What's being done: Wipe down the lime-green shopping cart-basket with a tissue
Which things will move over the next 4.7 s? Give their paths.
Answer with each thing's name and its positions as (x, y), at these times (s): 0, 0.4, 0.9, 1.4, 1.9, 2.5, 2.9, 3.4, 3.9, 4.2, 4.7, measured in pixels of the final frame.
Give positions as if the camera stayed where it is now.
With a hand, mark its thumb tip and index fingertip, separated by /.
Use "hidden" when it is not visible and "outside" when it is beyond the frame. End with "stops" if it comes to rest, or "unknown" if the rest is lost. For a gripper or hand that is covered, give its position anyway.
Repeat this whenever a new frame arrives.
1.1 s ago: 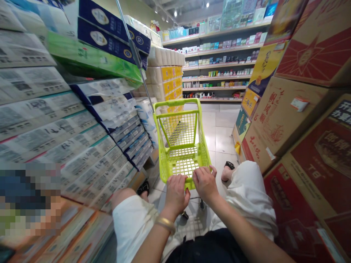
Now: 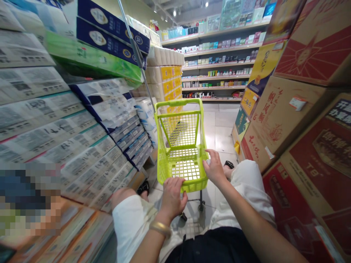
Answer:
small white tissue: (208, 161) (206, 167) (204, 175) (205, 172) (206, 168) (205, 175) (205, 178) (202, 180) (200, 178) (199, 168) (199, 170)
left hand: (183, 192)/(186, 183) (182, 193)/(185, 184) (181, 193)/(184, 185) (181, 194)/(184, 186) (181, 194)/(184, 186) (182, 194)/(184, 186) (201, 193)/(201, 174) (198, 197)/(200, 190) stops
right hand: (205, 161)/(204, 153) (203, 166)/(202, 162) (205, 175)/(200, 168) (205, 172)/(200, 164) (206, 170)/(200, 162) (206, 177)/(201, 167) (205, 178)/(200, 168) (202, 177)/(196, 172) (201, 178)/(195, 169) (201, 168)/(194, 162) (200, 170)/(194, 164)

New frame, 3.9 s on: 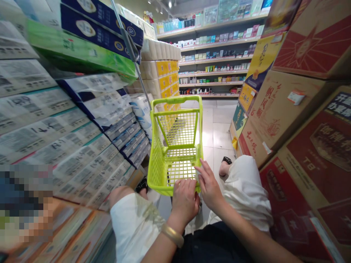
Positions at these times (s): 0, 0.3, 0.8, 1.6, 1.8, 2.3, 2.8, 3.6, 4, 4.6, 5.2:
small white tissue: (198, 175) (197, 165) (197, 167) (198, 163) (198, 174) (197, 173) (197, 164) (197, 160) (199, 168) (198, 165) (198, 163)
right hand: (199, 175)/(193, 167) (199, 165)/(192, 159) (198, 167)/(192, 161) (199, 167)/(193, 157) (199, 177)/(192, 167) (199, 175)/(192, 165) (199, 166)/(193, 157) (197, 166)/(191, 155) (199, 173)/(194, 159) (199, 168)/(192, 158) (198, 166)/(193, 157)

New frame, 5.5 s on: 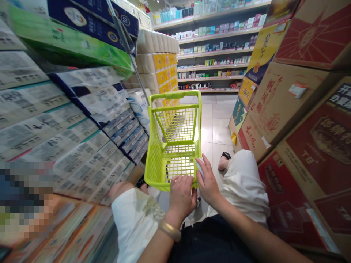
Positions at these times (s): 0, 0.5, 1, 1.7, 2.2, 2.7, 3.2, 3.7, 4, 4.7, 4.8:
small white tissue: (199, 167) (198, 166) (195, 159) (190, 161) (191, 156) (193, 152) (191, 159) (189, 157) (189, 155) (186, 160) (189, 156)
left hand: (192, 190)/(194, 184) (192, 190)/(194, 184) (190, 188)/(190, 186) (182, 187)/(178, 191) (190, 178)/(186, 180) (187, 180)/(182, 183) (187, 184)/(183, 182) (189, 185)/(184, 182) (190, 187)/(184, 183) stops
right hand: (198, 169)/(195, 157) (197, 167)/(193, 157) (195, 162)/(190, 153) (188, 164)/(186, 167) (189, 156)/(188, 161) (190, 154)/(188, 157) (192, 165)/(186, 157) (188, 157)/(187, 155) (190, 157)/(185, 155) (188, 162)/(181, 158) (192, 157)/(185, 151)

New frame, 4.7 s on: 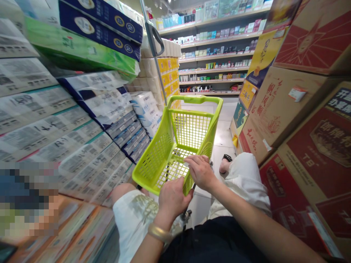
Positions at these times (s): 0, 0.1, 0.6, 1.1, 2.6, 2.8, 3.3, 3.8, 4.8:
small white tissue: (188, 162) (191, 158) (192, 156) (192, 157) (191, 156) hidden hidden hidden hidden
left hand: (189, 190)/(184, 187) (189, 190)/(184, 187) (190, 190)/(184, 187) (188, 190)/(183, 187) (187, 189)/(183, 188) (186, 188)/(181, 188) (182, 187)/(178, 188) (179, 187)/(176, 188) (179, 188)/(176, 188)
right hand: (190, 164)/(183, 160) (193, 160)/(187, 154) (194, 159)/(186, 156) (192, 158)/(187, 159) (192, 157)/(186, 158) (186, 166)/(180, 168) (183, 166)/(178, 168) (185, 161)/(181, 162) (185, 162)/(180, 163)

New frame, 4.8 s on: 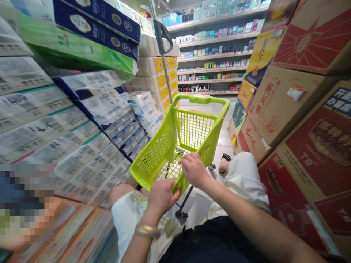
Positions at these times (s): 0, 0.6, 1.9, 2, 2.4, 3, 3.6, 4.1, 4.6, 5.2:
left hand: (179, 187)/(175, 188) (176, 187)/(173, 188) (181, 177)/(179, 170) (180, 175)/(178, 171) (179, 177)/(178, 173) stops
right hand: (184, 162)/(179, 163) (184, 160)/(179, 161) (183, 160)/(179, 161) (190, 154)/(185, 154) (180, 162)/(176, 161) (182, 162)/(178, 162) (180, 163)/(176, 163) (182, 162)/(178, 162) (186, 159)/(182, 159) (186, 160)/(181, 159)

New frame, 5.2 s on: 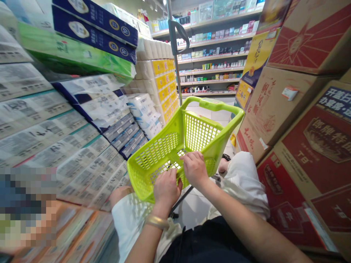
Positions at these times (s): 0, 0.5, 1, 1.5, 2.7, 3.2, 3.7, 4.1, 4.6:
right hand: (184, 161)/(179, 160) (192, 154)/(186, 153) (191, 156)/(185, 155) (192, 155)/(187, 154) (191, 155)/(185, 154) (189, 158)/(184, 157) (187, 159)/(181, 158) (189, 158)/(183, 156) (195, 152)/(189, 151)

